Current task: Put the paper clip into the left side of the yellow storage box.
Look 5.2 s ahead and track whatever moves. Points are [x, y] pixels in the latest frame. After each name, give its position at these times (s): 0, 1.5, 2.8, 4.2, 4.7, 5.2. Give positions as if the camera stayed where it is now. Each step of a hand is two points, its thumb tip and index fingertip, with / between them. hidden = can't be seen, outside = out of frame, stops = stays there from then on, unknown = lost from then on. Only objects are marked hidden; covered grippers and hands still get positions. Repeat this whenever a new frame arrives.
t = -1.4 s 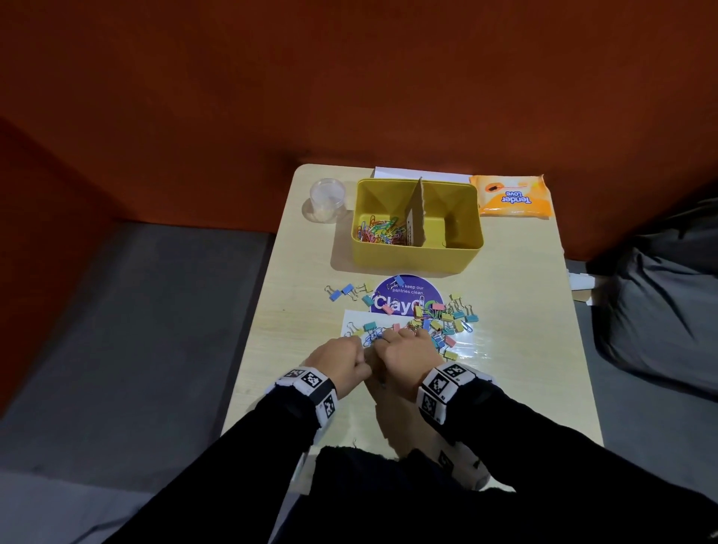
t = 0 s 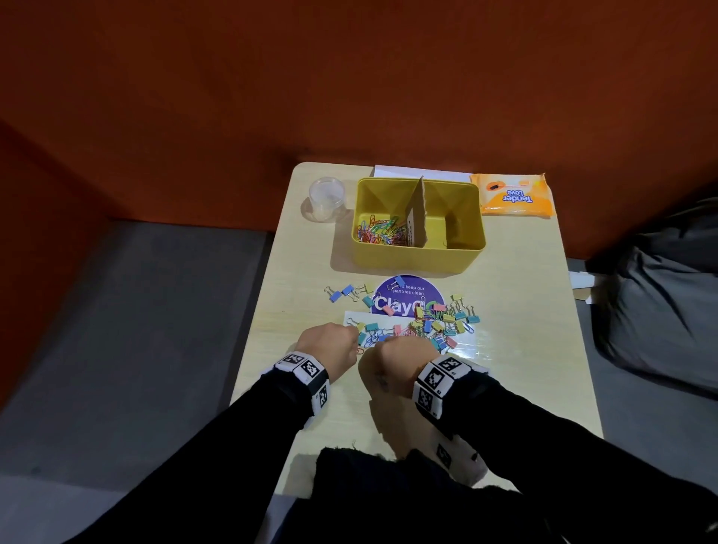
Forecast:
left hand: [352, 341]/[350, 340] [354, 338]/[353, 339] [356, 292]/[351, 293] [368, 328]/[373, 336] [364, 341]/[368, 340] [377, 339]/[371, 337]
right hand: [392, 378]/[382, 381] [380, 369]/[381, 369] [393, 294]/[395, 299] [404, 333]/[394, 331] [429, 362]/[421, 359] [410, 375]/[396, 347]

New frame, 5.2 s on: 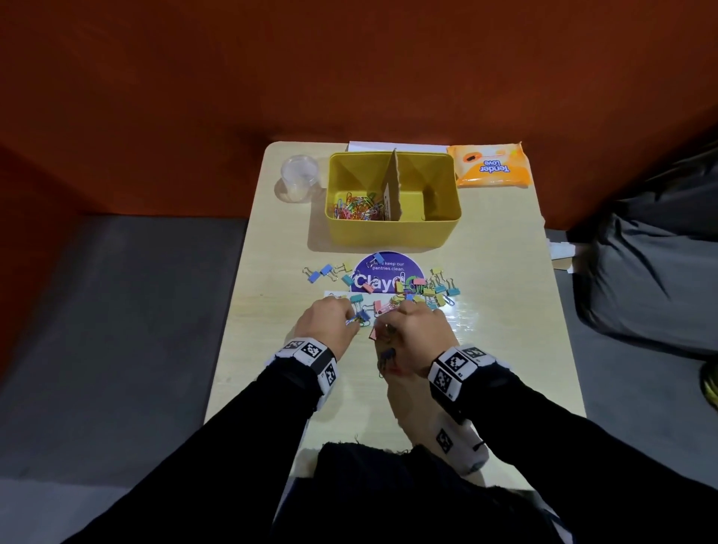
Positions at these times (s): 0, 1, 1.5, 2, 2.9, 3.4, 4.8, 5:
yellow paper clip: hidden hidden hidden hidden [330, 326] [334, 229] hidden hidden
left hand: [357, 317]/[351, 315] [335, 328]/[326, 338] [326, 317]/[322, 329] [331, 332]/[330, 320] [324, 327]/[318, 325] [327, 240]/[323, 242] [393, 371]/[371, 352] [390, 363]/[375, 349]
right hand: [392, 350]/[377, 323] [344, 326]/[351, 323] [354, 332]/[359, 319] [379, 315]/[361, 302] [406, 320]/[395, 300] [387, 239]/[378, 233] [407, 340]/[413, 334] [411, 348]/[408, 331]

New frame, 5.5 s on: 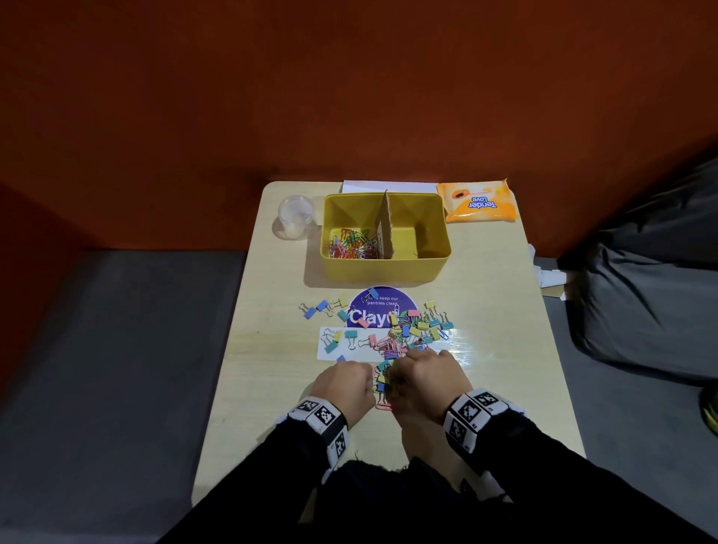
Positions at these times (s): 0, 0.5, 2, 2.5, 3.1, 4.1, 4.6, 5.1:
pink paper clip: [384, 407] [384, 407] [409, 393] [429, 372] [444, 351] [437, 311] [367, 238] hidden
left hand: [363, 385]/[365, 389] [363, 390]/[365, 387] [371, 388]/[377, 386] [374, 389]/[371, 383] [371, 377]/[369, 380] [367, 357]/[364, 357] [344, 243]/[347, 232] [345, 237]/[352, 233]
right hand: [391, 393]/[393, 366] [400, 378]/[404, 376] [409, 391]/[409, 390] [440, 376]/[435, 380] [440, 350]/[447, 355] [434, 310]/[439, 316] [380, 233]/[374, 237] [391, 239]/[383, 237]

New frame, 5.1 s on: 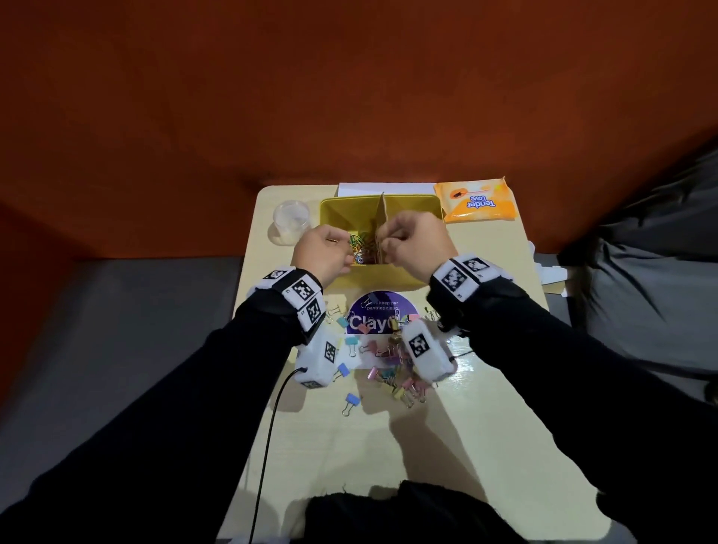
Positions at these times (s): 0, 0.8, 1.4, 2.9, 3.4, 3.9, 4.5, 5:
left hand: [342, 242]/[349, 238] [385, 353]/[385, 341] [369, 354]/[371, 360] [376, 347]/[378, 350] [360, 338]/[360, 348] [363, 343]/[361, 351] [344, 334]/[339, 346] [333, 310]/[330, 323]
right hand: [389, 243]/[381, 242] [391, 358]/[407, 346] [407, 356]/[411, 356] [411, 342]/[412, 343] [392, 347]/[388, 346] [379, 352]/[375, 342] [379, 356]/[366, 345] [387, 324]/[386, 321]

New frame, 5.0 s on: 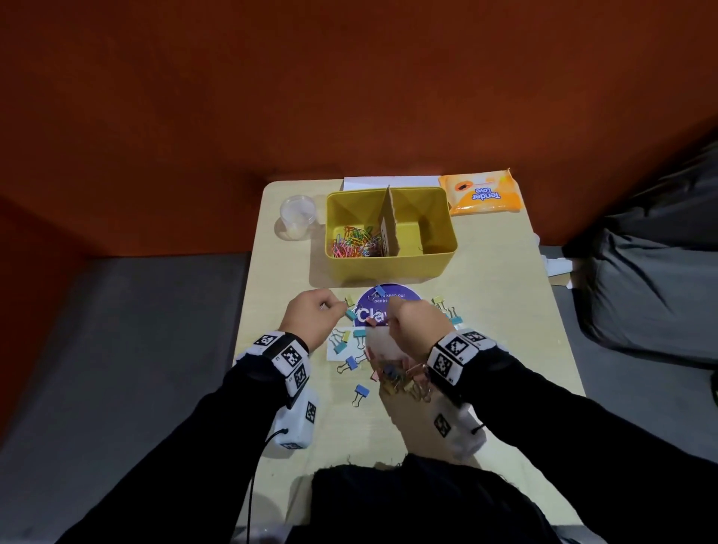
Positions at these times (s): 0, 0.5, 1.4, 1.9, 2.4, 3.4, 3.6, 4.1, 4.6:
blue binder clip: hidden hidden hidden [412, 332] [407, 330] [398, 326] [396, 321] [395, 331] hidden
left hand: [342, 303]/[338, 315] [352, 225]/[340, 237] [362, 224]/[380, 228] [386, 290]/[397, 294] [382, 328]/[386, 318] [390, 317]/[386, 328] [388, 315]/[391, 323] [382, 322]/[389, 332] [395, 307]/[406, 300]
right hand: [395, 315]/[394, 313] [383, 225]/[372, 226] [442, 265]/[435, 262] [432, 327]/[427, 318] [412, 337]/[403, 329] [403, 331]/[392, 323] [399, 329]/[395, 323] [399, 333]/[403, 335] [412, 345]/[401, 336]

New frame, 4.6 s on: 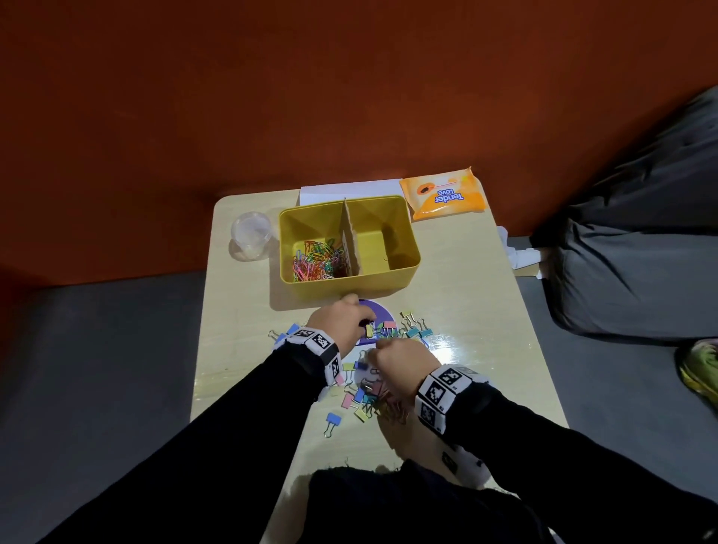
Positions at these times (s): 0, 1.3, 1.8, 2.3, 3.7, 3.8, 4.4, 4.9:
left hand: [362, 325]/[374, 315] [371, 328]/[377, 323] [358, 329]/[350, 333] [352, 335]/[353, 338] [365, 336]/[362, 338] [362, 333]/[361, 342] [361, 342]/[367, 333] [361, 341]/[370, 341]
right hand: [383, 365]/[371, 355] [410, 326]/[399, 323] [401, 339]/[402, 330] [402, 357]/[401, 346] [405, 336]/[406, 329] [406, 337]/[407, 330] [401, 336]/[405, 334] [416, 328]/[409, 333]

